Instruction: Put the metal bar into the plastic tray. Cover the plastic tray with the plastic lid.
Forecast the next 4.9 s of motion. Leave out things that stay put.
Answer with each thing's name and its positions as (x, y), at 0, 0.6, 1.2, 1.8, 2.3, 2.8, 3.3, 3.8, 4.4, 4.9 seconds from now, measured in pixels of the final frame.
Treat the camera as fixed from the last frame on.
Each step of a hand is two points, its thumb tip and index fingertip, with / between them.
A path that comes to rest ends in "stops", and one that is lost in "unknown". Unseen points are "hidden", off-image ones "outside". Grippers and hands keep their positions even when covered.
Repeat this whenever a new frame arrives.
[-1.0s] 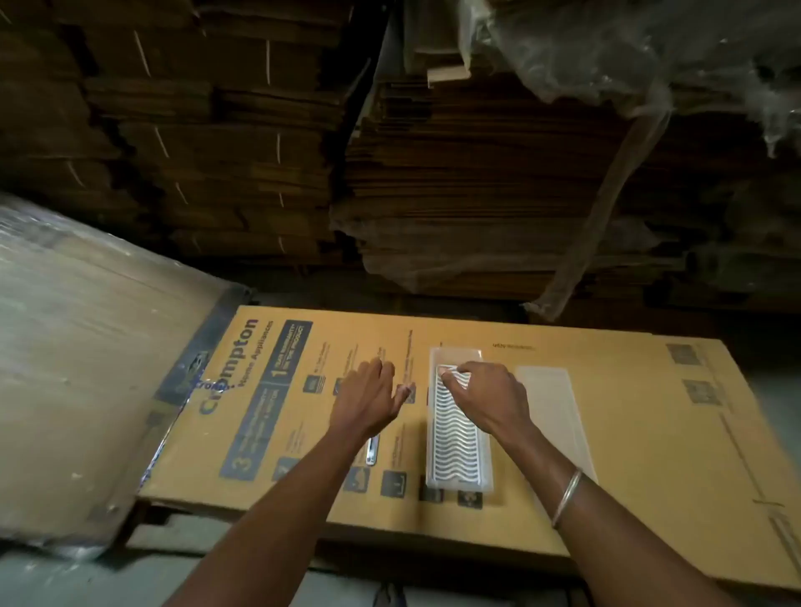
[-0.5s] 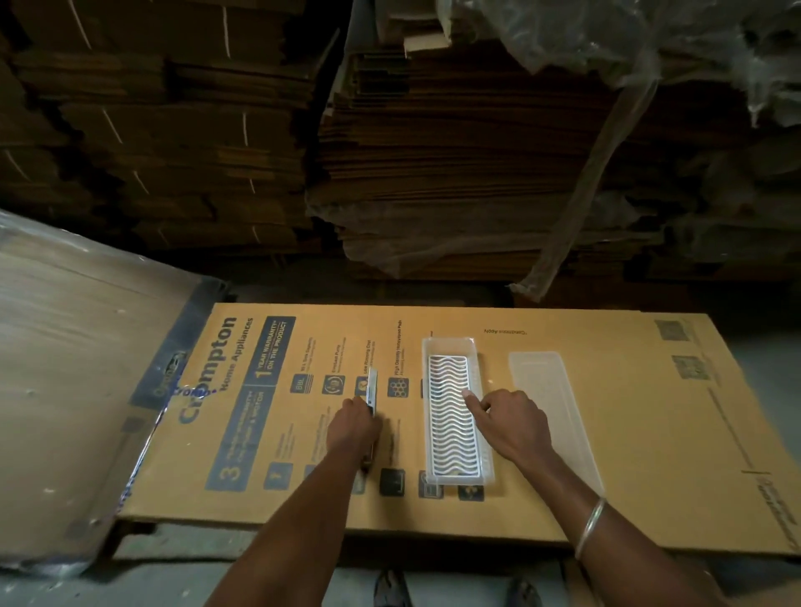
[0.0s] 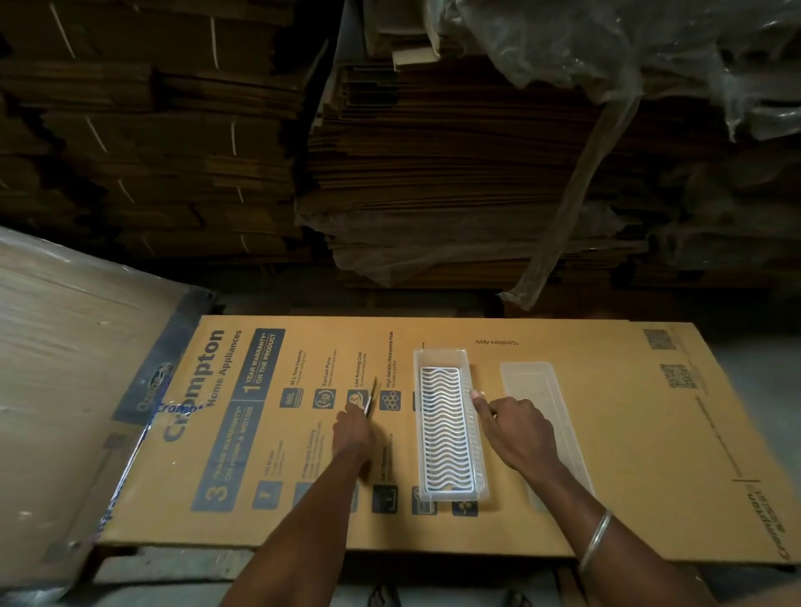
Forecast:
metal bar: (368, 415) (370, 367) (369, 368) (440, 402) (450, 421) (450, 430) hidden hidden (448, 435) (448, 435)
translucent plastic lid: (546, 428) (546, 428) (546, 428) (546, 428) (543, 428) (531, 417) (455, 401) (449, 419) stops
left hand: (361, 424)/(352, 414) (366, 371)/(362, 350) (367, 381)/(360, 346) (437, 398)/(434, 393) (447, 423)/(440, 415) (443, 408)/(441, 395) (409, 442)/(416, 447) (434, 493)/(418, 465) (431, 498)/(417, 463) (432, 504)/(416, 444)
right hand: (475, 393)/(492, 428) (467, 382)/(480, 417) (456, 381)/(470, 412) (495, 394)/(503, 430) (525, 459)/(559, 437) (503, 445)/(546, 408) (419, 433)/(461, 384) (409, 449)/(457, 397) (457, 439)/(463, 387) (461, 453)/(461, 386)

